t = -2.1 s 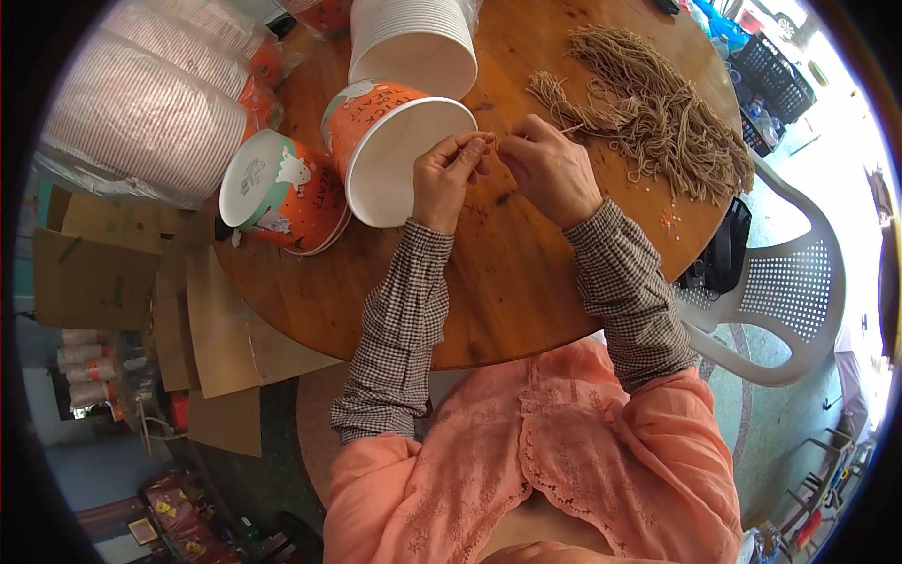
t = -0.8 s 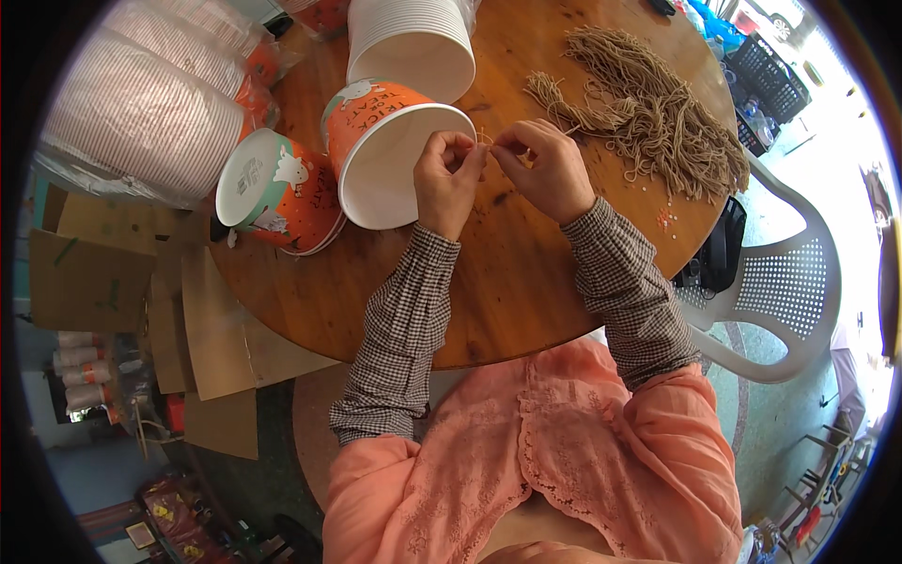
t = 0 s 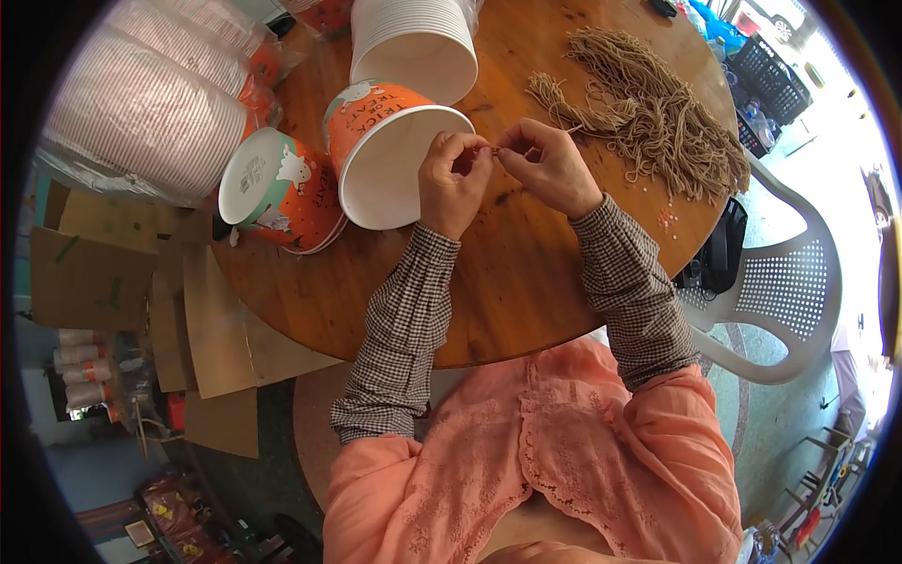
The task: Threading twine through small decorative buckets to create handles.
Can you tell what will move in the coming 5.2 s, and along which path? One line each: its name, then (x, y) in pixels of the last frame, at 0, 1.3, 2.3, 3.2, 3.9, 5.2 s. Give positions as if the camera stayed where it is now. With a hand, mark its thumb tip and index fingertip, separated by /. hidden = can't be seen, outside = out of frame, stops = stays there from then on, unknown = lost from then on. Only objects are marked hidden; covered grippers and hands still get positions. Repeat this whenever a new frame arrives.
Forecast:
orange Halloween paper bucket: (397, 152) (409, 148) (404, 152) (404, 152) (405, 152) (475, 212)
strand of brown twine: (496, 149) (497, 140) (504, 152) (489, 165) (489, 212) (543, 183)
left hand: (487, 148)/(485, 144) (470, 140)/(477, 139) (453, 137)/(458, 142) (471, 163)/(491, 178) (479, 148)/(492, 157) (396, 165)/(391, 140)
right hand: (505, 154)/(507, 150) (515, 140)/(518, 135) (490, 181)/(488, 175) (497, 200)/(495, 189) (493, 268)/(485, 259) (736, 212)/(726, 180)

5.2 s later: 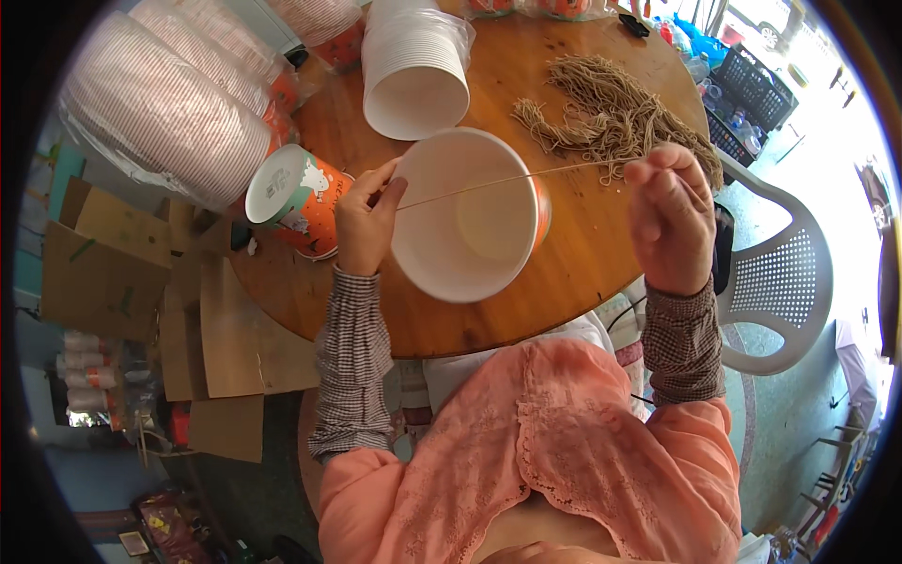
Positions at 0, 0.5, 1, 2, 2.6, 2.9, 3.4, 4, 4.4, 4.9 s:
orange Halloween paper bucket: (467, 214) (469, 236) (462, 231) (452, 239) (450, 237) (455, 231) (466, 165) (428, 121) (432, 132) (427, 136)
strand of brown twine: (514, 178) (490, 230) (442, 233) (461, 227) (469, 231) (478, 227) (466, 167) (426, 111) (450, 146) (436, 133)
left hand: (401, 176)/(396, 156) (449, 211)/(438, 205) (506, 249)/(491, 256) (481, 294)/(484, 266) (481, 288)/(490, 254) (484, 285)/(491, 266) (457, 211)/(450, 203) (420, 129)/(417, 126) (412, 144)/(410, 142) (407, 146)/(410, 139)
right hand: (667, 174)/(653, 149) (525, 217)/(523, 211) (514, 251)/(514, 238) (541, 268)/(540, 266) (512, 283)/(517, 277) (513, 280)/(518, 268) (481, 180)/(481, 170) (436, 108)/(436, 103) (451, 138)/(448, 127) (441, 160)/(445, 138)

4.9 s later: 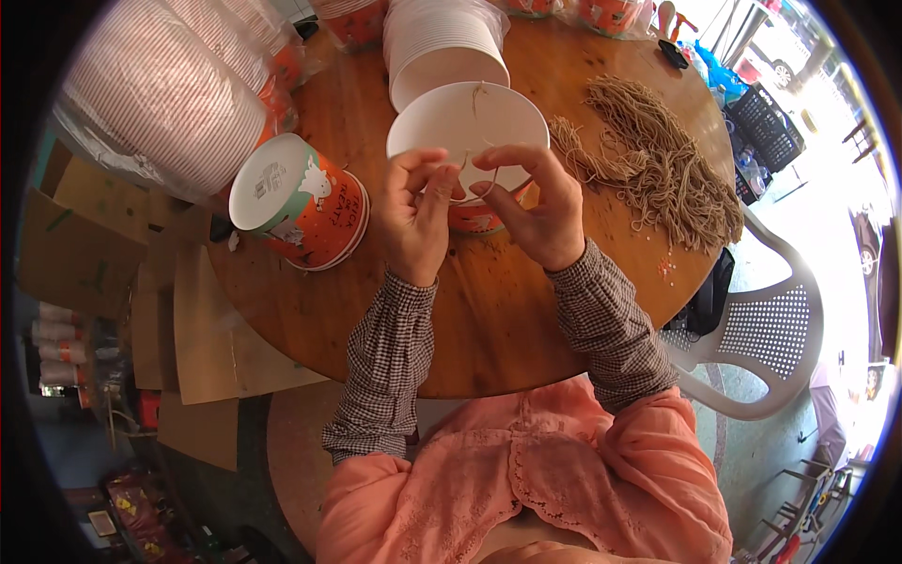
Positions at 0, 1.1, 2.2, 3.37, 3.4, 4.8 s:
orange Halloween paper bucket: (469, 152) (483, 152) (478, 150) stops
strand of brown twine: (482, 152) (489, 170) (495, 166) (489, 157) stops
left hand: (446, 162)/(447, 152) (470, 178)/(479, 171) (461, 177)/(453, 168) (461, 179)/(480, 173) (465, 181)/(483, 175) (465, 171)/(461, 161)
right hand: (482, 186)/(494, 161) (506, 192)/(512, 170) (535, 152)/(539, 151) (493, 193)/(496, 182) (494, 192)/(496, 181) (493, 179)/(498, 170)

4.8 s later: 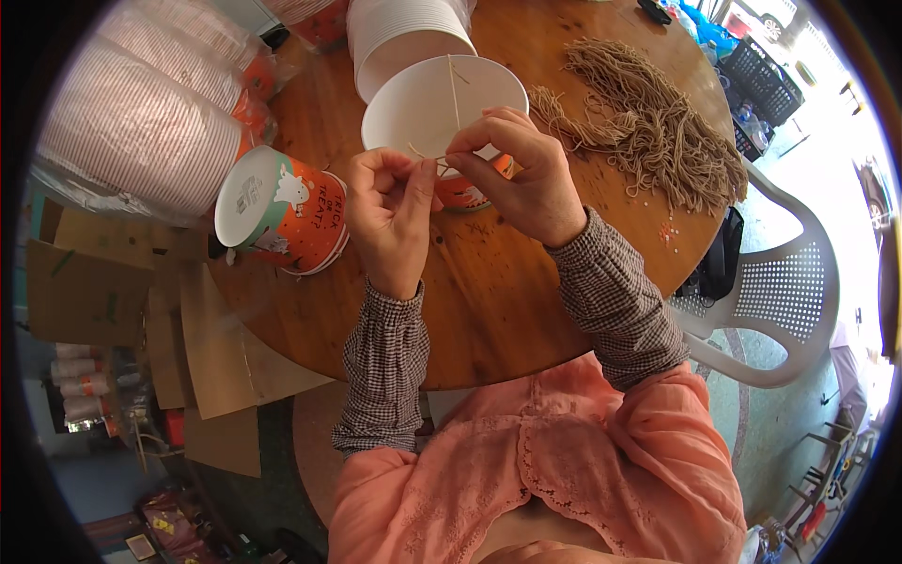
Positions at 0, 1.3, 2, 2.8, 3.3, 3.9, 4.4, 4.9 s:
orange Halloween paper bucket: (444, 128) (448, 130) (455, 136) (458, 122) (463, 120) (471, 130) (469, 118) (477, 130)
strand of brown twine: (455, 134) (456, 129) (451, 141) (461, 122) (469, 118) (479, 121) (543, 85) (547, 104)
left hand: (429, 159)/(425, 149) (420, 165)/(441, 161) (405, 159)/(410, 156) (448, 165)/(437, 141) (451, 166)/(439, 151) (453, 163)/(445, 159) (459, 166)/(454, 163) (475, 178)/(468, 169)
right hand: (460, 163)/(463, 153) (460, 176)/(456, 160) (475, 142)/(478, 131) (465, 167)/(464, 154) (456, 179)/(444, 165) (479, 152)/(472, 135) (557, 78)/(559, 71) (563, 83)/(560, 74)

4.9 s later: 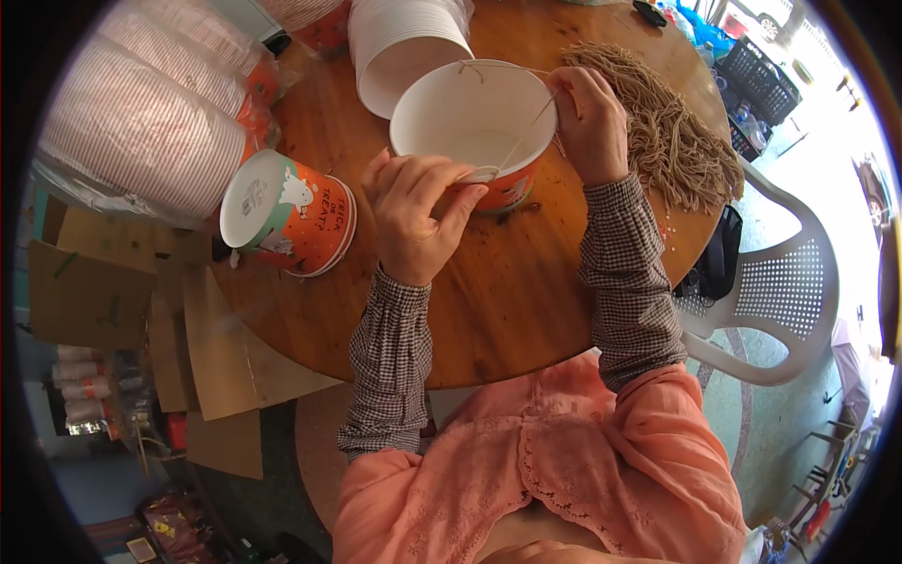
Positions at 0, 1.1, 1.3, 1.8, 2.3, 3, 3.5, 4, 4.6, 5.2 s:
orange Halloween paper bucket: (475, 134) (486, 139) (493, 141) (481, 136) (479, 131) (471, 127) (472, 128) (464, 147) (436, 143) (245, 182)
strand of brown twine: (543, 107) (557, 121) (567, 127) (546, 117) (543, 106) (533, 119) (472, 72) (461, 86) hidden hidden
left hand: (474, 180)/(466, 171) (460, 180)/(456, 173) (462, 187)/(460, 180) (463, 183)/(462, 173) (464, 176)/(460, 167) (456, 166)/(452, 157) (454, 166)/(438, 130) (486, 204)/(494, 187) (356, 163)/(350, 160) (208, 237)/(220, 235)
right hand: (557, 87)/(554, 78) (551, 82)/(545, 70) (561, 80)/(550, 81) (554, 77)/(541, 100) (581, 87)/(549, 87) (556, 120)/(563, 87) (544, 160)/(544, 132) (553, 153)/(549, 131) (528, 175)/(518, 138) (517, 179)/(510, 152)

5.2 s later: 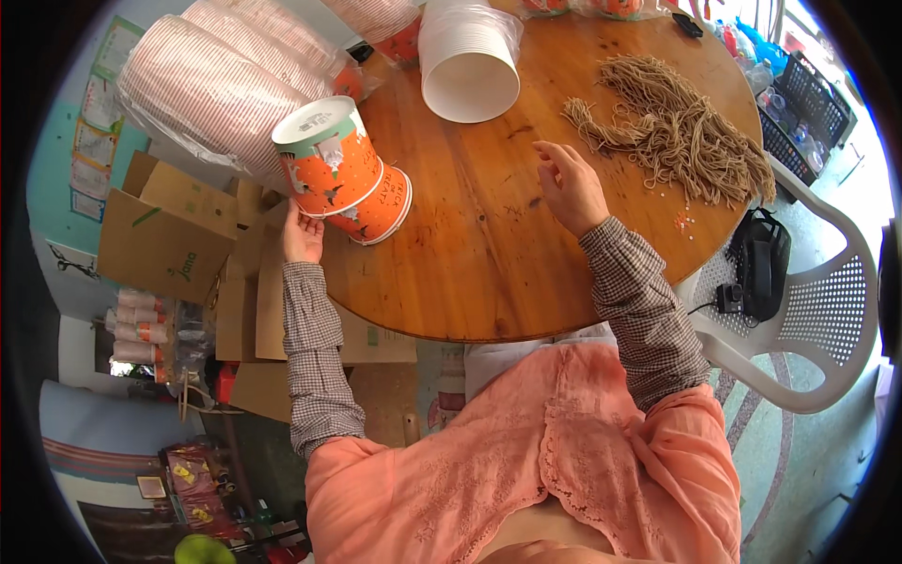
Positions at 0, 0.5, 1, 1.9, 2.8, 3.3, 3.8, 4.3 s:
orange Halloween paper bucket: (328, 157) (361, 175) stops
strand of brown twine: hidden hidden hidden (581, 154) (536, 154) (530, 167) (515, 158) (512, 162)
left hand: (292, 200)/(303, 201) (294, 200)/(284, 198) (346, 173)/(323, 162) (514, 161)/(530, 163) (500, 156)/(503, 151) (496, 155)/(496, 147) (485, 145)/(510, 148) (499, 153)/(509, 148)
right hand: (546, 167)/(540, 145) (549, 168)/(543, 148) (554, 132)/(554, 122) (531, 180)/(533, 174) (563, 131)/(566, 126) (521, 178)/(524, 172) (522, 160)/(527, 158) (511, 162)/(511, 160)

